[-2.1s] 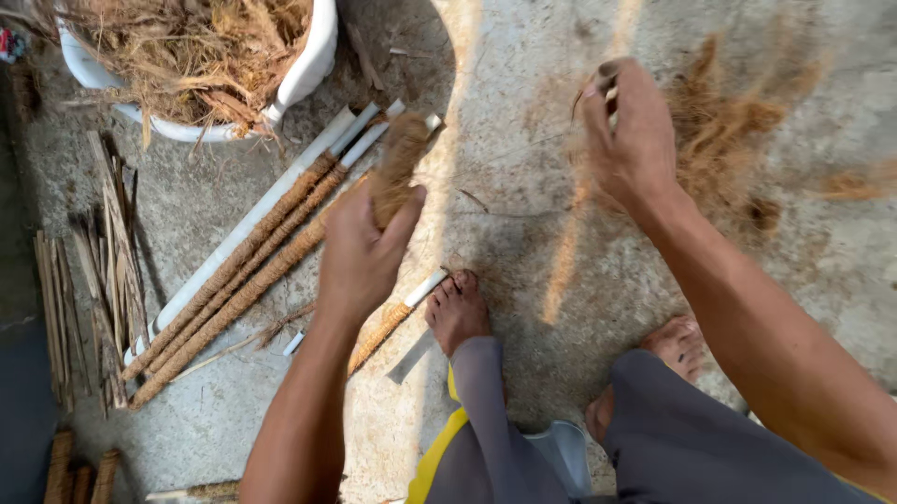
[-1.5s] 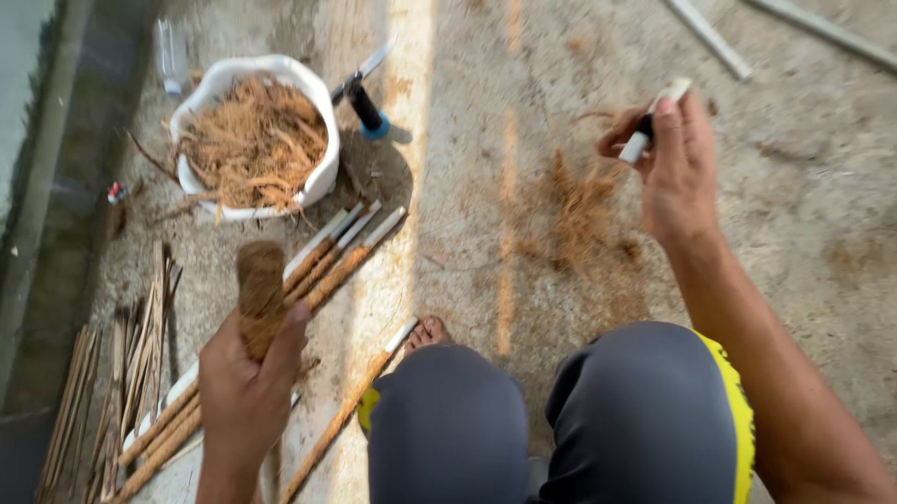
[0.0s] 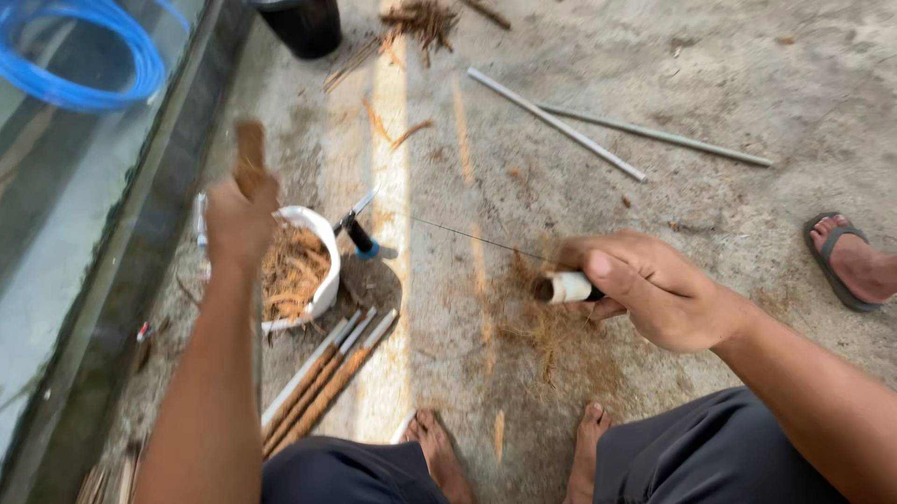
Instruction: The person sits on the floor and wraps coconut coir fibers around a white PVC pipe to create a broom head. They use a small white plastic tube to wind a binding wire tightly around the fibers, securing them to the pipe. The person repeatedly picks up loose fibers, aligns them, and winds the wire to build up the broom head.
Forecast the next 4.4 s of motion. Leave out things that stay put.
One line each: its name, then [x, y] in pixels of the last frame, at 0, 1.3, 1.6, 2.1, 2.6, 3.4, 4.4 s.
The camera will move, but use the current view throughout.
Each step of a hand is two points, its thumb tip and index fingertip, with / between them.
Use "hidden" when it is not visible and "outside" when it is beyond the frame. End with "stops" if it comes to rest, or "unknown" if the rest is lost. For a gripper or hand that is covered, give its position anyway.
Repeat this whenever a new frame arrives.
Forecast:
PVC pipe with coir-wrapped end: [251, 179] [490, 232] [502, 229] [427, 232] [314, 223] [328, 219] [363, 214]
small white tube spool of black wire: [577, 287] [554, 133] [553, 130] [681, 92] [668, 107] [512, 435] [486, 465]
left hand: [277, 176]/[272, 193] [525, 222]/[526, 235] [535, 221]/[536, 225] [457, 222]/[463, 216] [337, 198]/[338, 216] [345, 207]/[334, 212] [380, 215]/[363, 218]
right hand: [593, 263]/[585, 309] [553, 126]/[542, 173] [556, 119]/[538, 167] [670, 75]/[650, 130] [703, 75]/[661, 103] [520, 444]/[540, 435] [510, 455]/[508, 450]

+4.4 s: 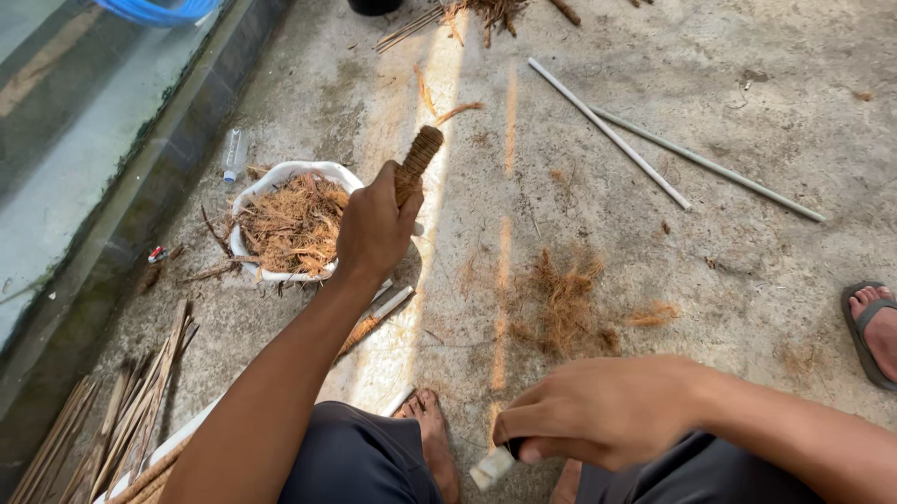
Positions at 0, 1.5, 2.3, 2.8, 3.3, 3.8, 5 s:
PVC pipe with coir-wrapped end: [405, 182] [458, 188] [389, 249] [368, 272] [460, 217] [402, 274] [531, 290]
small white tube spool of black wire: [507, 455] [516, 343] [525, 309] [498, 283] [478, 258] [521, 260] [556, 164]
left hand: [423, 186]/[403, 187] [480, 185]/[459, 168] [494, 218]/[473, 194] [474, 229]/[464, 212] [479, 258]/[479, 203] [488, 246]/[487, 216] [551, 290]/[553, 262]
right hand: [536, 448]/[530, 443] [534, 345]/[542, 349] [532, 318]/[524, 309] [521, 311]/[506, 285] [478, 287]/[472, 241] [506, 279]/[533, 268] [548, 176]/[556, 188]

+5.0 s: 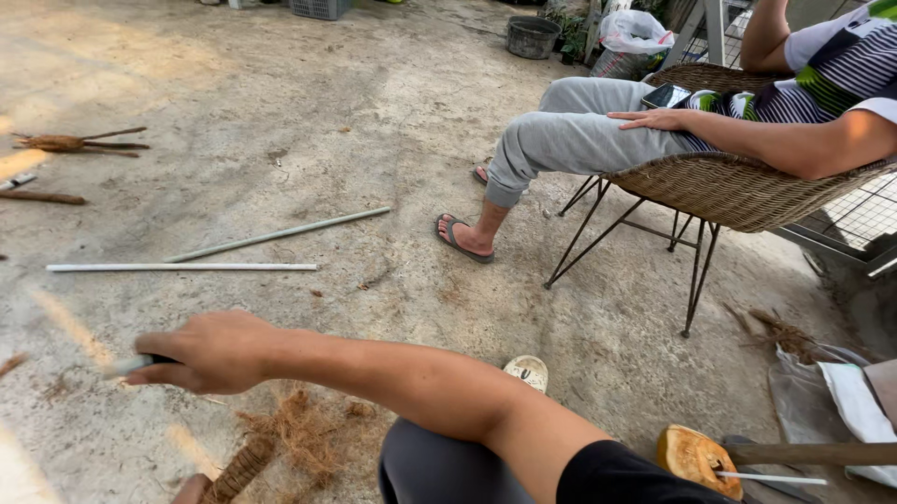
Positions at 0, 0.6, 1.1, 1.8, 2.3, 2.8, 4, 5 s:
PVC pipe with coir-wrapped end: [231, 479] outside outside outside outside outside [50, 484] outside
small white tube spool of black wire: [143, 364] [207, 364] [197, 323] [270, 492] outside hidden [272, 380] outside
left hand: [250, 460]/[234, 432] outside/[202, 495] [244, 498]/[212, 492] [140, 493]/[91, 463] [146, 459]/[108, 479] [198, 467]/[157, 465] [110, 460]/[99, 503] [249, 493]/[244, 493]
right hand: [138, 385]/[170, 378] [181, 375]/[201, 355] [188, 334]/[192, 348] outside/[271, 477] outside outside/[15, 458] [256, 366]/[298, 411] outside

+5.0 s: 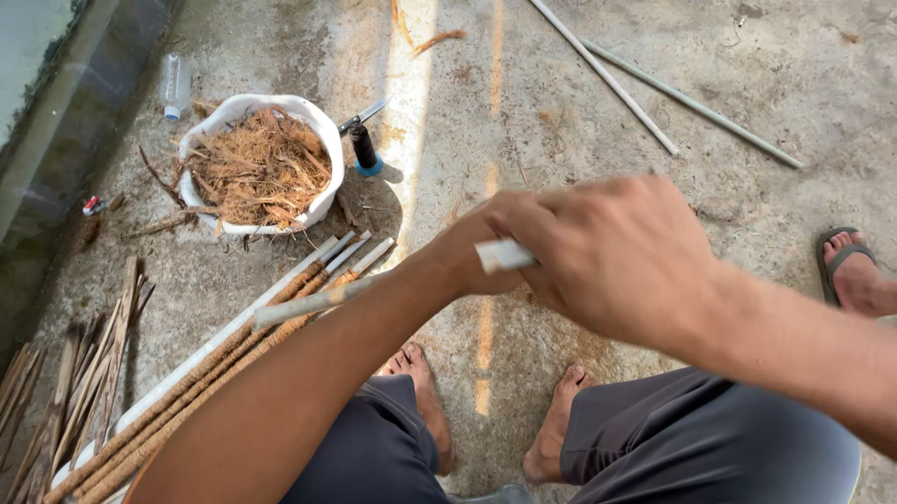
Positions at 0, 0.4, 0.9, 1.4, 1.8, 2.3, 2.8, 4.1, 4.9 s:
PVC pipe with coir-wrapped end: [362, 286] [564, 206] [425, 229] [563, 204] [568, 227] [581, 245] [579, 214] [580, 218] [573, 162]
small white tube spool of black wire: [513, 253] [648, 319] [660, 249] [638, 313] [652, 226] [682, 215] [684, 201] [684, 177] [659, 148]
left hand: [591, 255]/[571, 250] [616, 235]/[597, 217] [587, 242]/[569, 218] [605, 238]/[581, 195] [619, 272]/[624, 259] [638, 290]/[611, 280] [630, 247]/[613, 251] [625, 231]/[627, 225] [568, 145]/[567, 112]
right hand: [512, 241]/[532, 232] [598, 269]/[631, 317] [591, 228]/[626, 286] [597, 275]/[626, 316] [614, 236]/[611, 257] [631, 233]/[602, 194] [614, 207]/[610, 226] [642, 183]/[646, 182] [613, 125]/[602, 151]

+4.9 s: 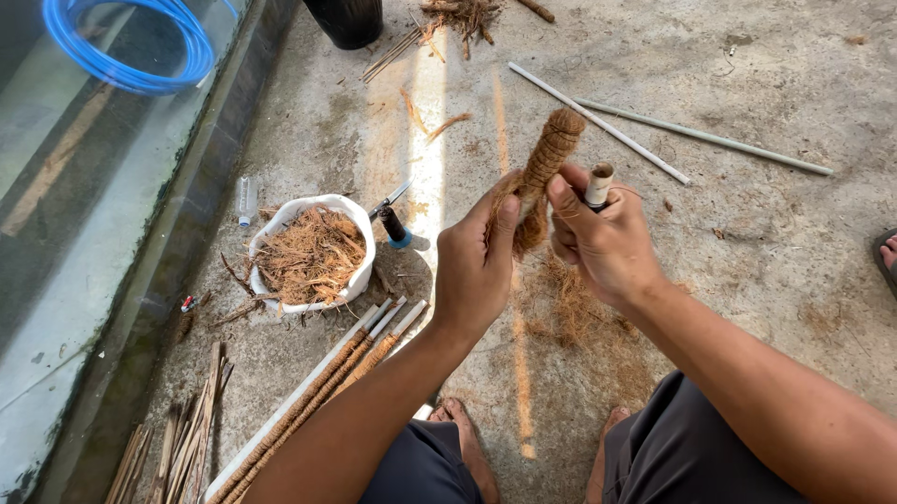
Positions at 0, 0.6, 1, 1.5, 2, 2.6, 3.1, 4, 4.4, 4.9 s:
PVC pipe with coir-wrapped end: [530, 217] [526, 236] [522, 241] [514, 239] [493, 265] [488, 223] [520, 252] [569, 272] stops
small white tube spool of black wire: [597, 192] [599, 179] [593, 187] [607, 196] [557, 250] [603, 232] [609, 269] [620, 341] [602, 328] [655, 368]
left hand: [514, 206]/[519, 180] [510, 197]/[528, 192] [519, 200]/[538, 220] [544, 221]/[546, 210] [489, 205]/[523, 196] [530, 211]/[527, 214] [550, 268]/[558, 234] [598, 300]/[569, 307] [575, 289]/[561, 287] [586, 299]/[573, 261]
right hand: [553, 183]/[553, 204] [553, 182]/[543, 165] [553, 189]/[542, 179] [562, 198]/[552, 209] [511, 274]/[532, 278] [570, 204]/[574, 270] [553, 230]/[575, 240] [572, 293]/[615, 337] [559, 296]/[594, 334] [592, 324]/[636, 361]

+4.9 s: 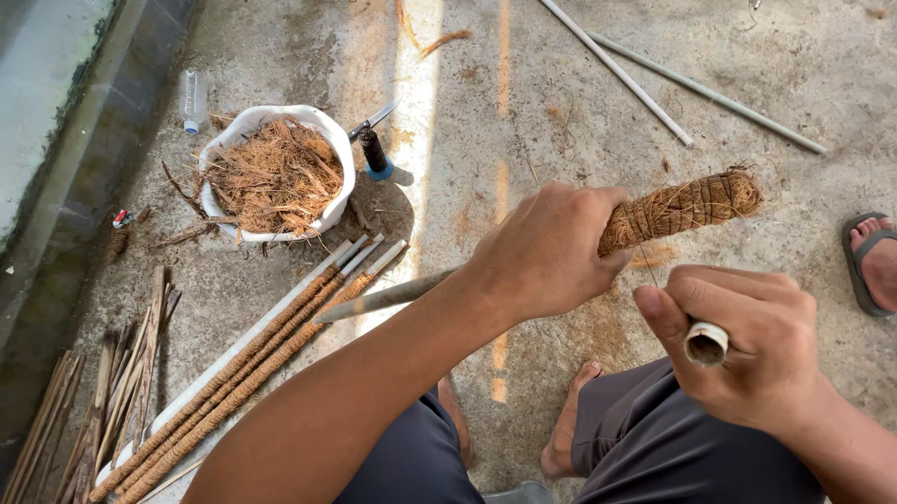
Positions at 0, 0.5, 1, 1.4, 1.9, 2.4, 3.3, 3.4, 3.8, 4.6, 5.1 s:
PVC pipe with coir-wrapped end: [614, 231] [601, 250] [593, 236] [582, 245] [552, 238] [502, 221] [493, 242] [491, 244] [492, 205] [506, 250] [499, 256]
small white tube spool of black wire: [705, 344] [694, 257] [711, 235] [685, 216] [649, 205] [597, 163] [548, 195] [550, 199] [565, 150] [573, 185] [605, 207]
left hand: [627, 259]/[616, 213] [632, 293]/[621, 290] [648, 272]/[643, 259] [552, 199]/[604, 235] [550, 231]/[582, 210] [477, 187]/[477, 169] [516, 212]/[521, 175] [521, 216]/[534, 176] [450, 212]/[475, 166] [502, 220]/[529, 214] [534, 234]/[537, 222]
right hand: [640, 288]/[681, 333] [647, 260]/[659, 300] [646, 228]/[654, 262] [623, 219]/[659, 259] [590, 210]/[601, 244] [541, 163]/[548, 197] [508, 215]/[484, 206] [511, 218]/[488, 217] [520, 159]/[522, 179] [541, 203]/[520, 190] [553, 196]/[575, 250]

